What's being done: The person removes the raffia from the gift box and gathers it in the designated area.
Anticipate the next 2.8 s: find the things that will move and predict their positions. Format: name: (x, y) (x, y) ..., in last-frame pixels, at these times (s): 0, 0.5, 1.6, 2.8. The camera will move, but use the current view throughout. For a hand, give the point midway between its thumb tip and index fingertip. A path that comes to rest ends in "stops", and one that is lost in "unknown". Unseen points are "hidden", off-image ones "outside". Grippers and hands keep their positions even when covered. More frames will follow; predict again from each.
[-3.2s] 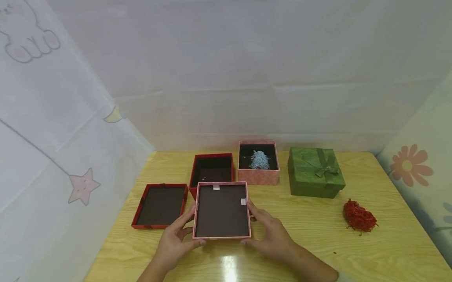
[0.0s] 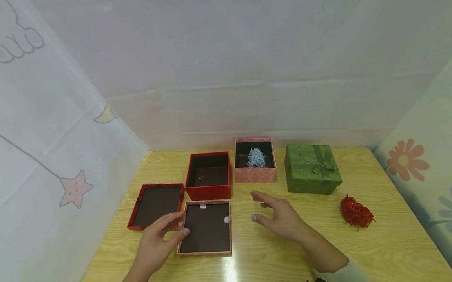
left hand: (180, 223) (192, 202) (223, 167) (235, 156)
right hand: (246, 204) (254, 191) (257, 164) (250, 154)

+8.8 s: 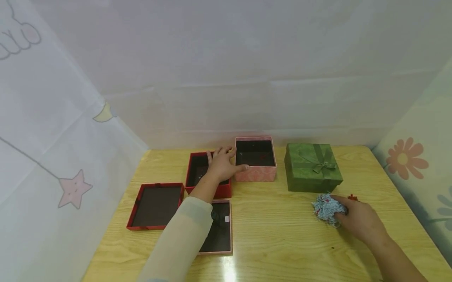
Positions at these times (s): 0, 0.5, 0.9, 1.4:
left hand: (236, 156) (238, 156) (248, 159) (269, 168)
right hand: (327, 205) (325, 204) (328, 198) (333, 183)

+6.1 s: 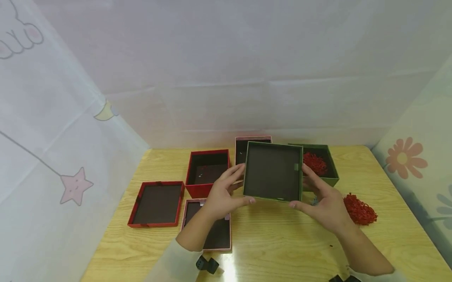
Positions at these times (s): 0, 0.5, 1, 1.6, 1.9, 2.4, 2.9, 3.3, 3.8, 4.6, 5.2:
green box lid with ribbon: (273, 172) (265, 185) (263, 199) (259, 211) stops
left hand: (244, 181) (237, 195) (236, 208) (232, 221) (233, 224) (233, 226) (232, 225) (235, 216) (243, 207) (253, 191) (268, 178)
right hand: (292, 186) (282, 198) (278, 210) (272, 219) (271, 220) (270, 221) (272, 222) (273, 217) (279, 209) (294, 187) (305, 168)

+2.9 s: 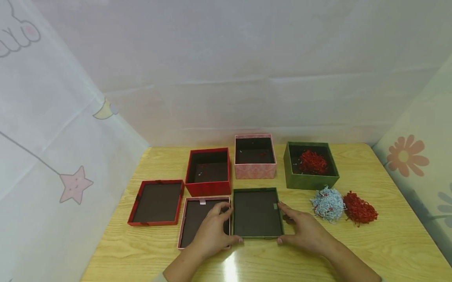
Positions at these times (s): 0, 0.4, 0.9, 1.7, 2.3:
left hand: (232, 223) (235, 215) (242, 205) (252, 190) (268, 176)
right hand: (272, 220) (273, 216) (279, 207) (294, 185) (305, 166)

